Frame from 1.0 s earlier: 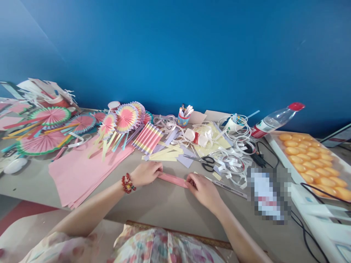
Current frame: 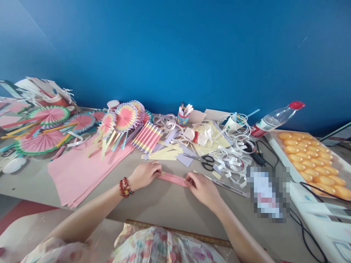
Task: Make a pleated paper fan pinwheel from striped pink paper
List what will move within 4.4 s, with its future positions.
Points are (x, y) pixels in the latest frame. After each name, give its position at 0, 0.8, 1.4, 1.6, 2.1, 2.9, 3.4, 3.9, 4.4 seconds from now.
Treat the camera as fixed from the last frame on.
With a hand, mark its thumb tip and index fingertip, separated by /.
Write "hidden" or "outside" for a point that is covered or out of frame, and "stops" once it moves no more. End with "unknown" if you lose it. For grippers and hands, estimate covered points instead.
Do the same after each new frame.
left hand: (159, 171)/(159, 176) (160, 170)/(158, 176) (160, 170)/(158, 176) (160, 171)/(158, 176) (158, 172)/(161, 174) (170, 209)/(177, 181) (166, 204)/(176, 180) (162, 176)/(163, 178) (161, 176)/(168, 173)
right hand: (188, 181)/(188, 183) (190, 182)/(190, 186) (190, 183)/(191, 187) (190, 183)/(191, 187) (189, 184)/(187, 186) (188, 192)/(179, 182) (189, 189)/(184, 183) (189, 185)/(184, 185) (186, 186)/(185, 183)

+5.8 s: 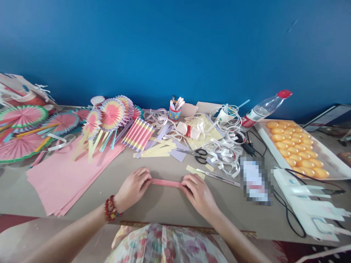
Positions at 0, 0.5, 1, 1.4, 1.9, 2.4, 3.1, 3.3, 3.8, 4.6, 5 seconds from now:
left hand: (152, 179)/(151, 183) (152, 177)/(148, 181) (151, 177)/(147, 181) (151, 176)/(147, 180) (151, 177)/(147, 181) (151, 176)/(147, 181) (151, 177)/(147, 181) (152, 177)/(146, 181) (150, 176)/(147, 178) (148, 177)/(152, 174) (159, 206)/(163, 177)

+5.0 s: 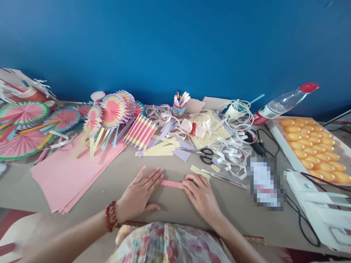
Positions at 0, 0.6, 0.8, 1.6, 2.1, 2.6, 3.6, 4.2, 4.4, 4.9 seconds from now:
pink pleated paper strip with yellow and purple ends: (169, 183) (171, 184) (170, 184) (169, 184) (169, 184) (169, 183) (175, 171) (191, 155) (189, 155) (193, 150)
left hand: (162, 208)/(166, 178) (172, 221)/(174, 180) (170, 221)/(175, 181) (178, 230)/(184, 186) (181, 233)/(188, 189) (176, 198)/(184, 181) (180, 175)/(185, 168) (196, 158)/(194, 164) (195, 156)/(191, 166) (192, 151)/(193, 153)
right hand: (187, 185)/(182, 186) (186, 185)/(183, 186) (186, 185)/(183, 186) (189, 184)/(184, 186) (190, 186)/(184, 184) (194, 187)/(185, 181) (190, 171)/(187, 171) (200, 158)/(205, 161) (200, 158)/(203, 162) (219, 155)/(215, 147)

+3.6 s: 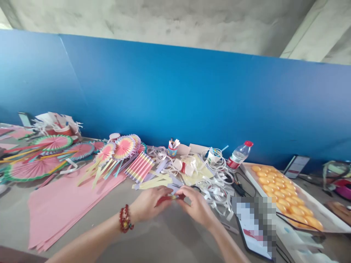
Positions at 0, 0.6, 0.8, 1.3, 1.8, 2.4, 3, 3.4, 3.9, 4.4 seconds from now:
pink pleated paper strip with yellow and purple ends: (167, 197) (178, 176) (176, 176) (179, 174) (181, 176) (182, 177) (190, 179) (188, 178) (200, 176) (209, 167)
left hand: (171, 200)/(175, 195) (181, 178)/(180, 184) (180, 177)/(178, 186) (179, 175)/(180, 177) (181, 178)/(181, 184) (181, 179)/(183, 184) (182, 181)/(185, 178) (180, 178)/(183, 180) (175, 172)/(177, 174) (154, 171)/(149, 152)
right hand: (179, 199)/(177, 198) (183, 177)/(187, 182) (183, 178)/(186, 182) (193, 174)/(191, 171) (184, 174)/(182, 178) (183, 179)/(182, 175) (191, 179)/(190, 181) (188, 176)/(189, 181) (197, 173)/(195, 177) (206, 165)/(205, 165)

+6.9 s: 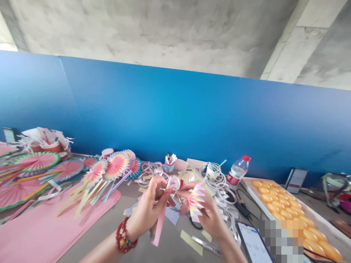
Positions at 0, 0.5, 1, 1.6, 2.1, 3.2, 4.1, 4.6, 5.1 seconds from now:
pink pleated paper strip with yellow and purple ends: (190, 199) (204, 203) (187, 216) (167, 208) (176, 216) (180, 224) (182, 234) (177, 229) (176, 227)
striped pink accordion-pleated paper: (164, 206) (165, 209) (162, 211) (159, 215) (165, 219) (163, 213) (162, 210) (167, 213) (168, 215)
left hand: (169, 192)/(166, 187) (166, 193)/(166, 195) (166, 191)/(162, 190) (166, 191)/(164, 187) (169, 201)/(170, 193) (168, 208)/(173, 199) (167, 195)/(167, 199) (169, 202)/(181, 197) (170, 201)/(180, 196)
right hand: (189, 201)/(177, 196) (194, 195)/(192, 189) (185, 215)/(183, 209) (176, 224)/(168, 217) (178, 211)/(181, 211) (178, 212)/(176, 204) (193, 216)/(191, 209) (184, 205)/(185, 201) (183, 201)/(184, 197)

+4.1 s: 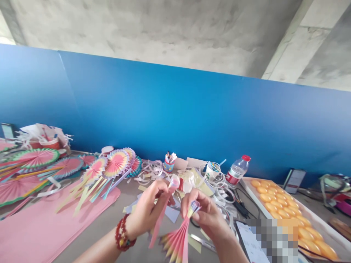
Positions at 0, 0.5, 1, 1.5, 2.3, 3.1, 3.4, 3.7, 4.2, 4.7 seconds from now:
pink pleated paper strip with yellow and purple ends: (183, 232) (177, 227) (176, 225) (174, 214) (175, 215) (171, 212) (170, 209) (170, 209) (178, 201) (181, 204)
striped pink accordion-pleated paper: (163, 208) (167, 212) (168, 214) (171, 208) (172, 212) (168, 209) (167, 205) (167, 205) (176, 199) (180, 202)
left hand: (167, 193)/(168, 198) (170, 201)/(181, 196) (171, 199)/(180, 195) (169, 199)/(178, 193) (168, 202)/(176, 195) (170, 200)/(173, 192) (170, 199)/(171, 187) (173, 205)/(174, 190) (178, 218)/(182, 188) (178, 219)/(175, 213)
right hand: (193, 215)/(191, 207) (185, 204)/(186, 199) (183, 200)/(184, 196) (183, 198)/(185, 194) (182, 197)/(184, 198) (181, 196)/(183, 199) (180, 201)/(183, 186) (183, 197)/(183, 196) (195, 192)/(196, 192) (195, 191)/(194, 190)

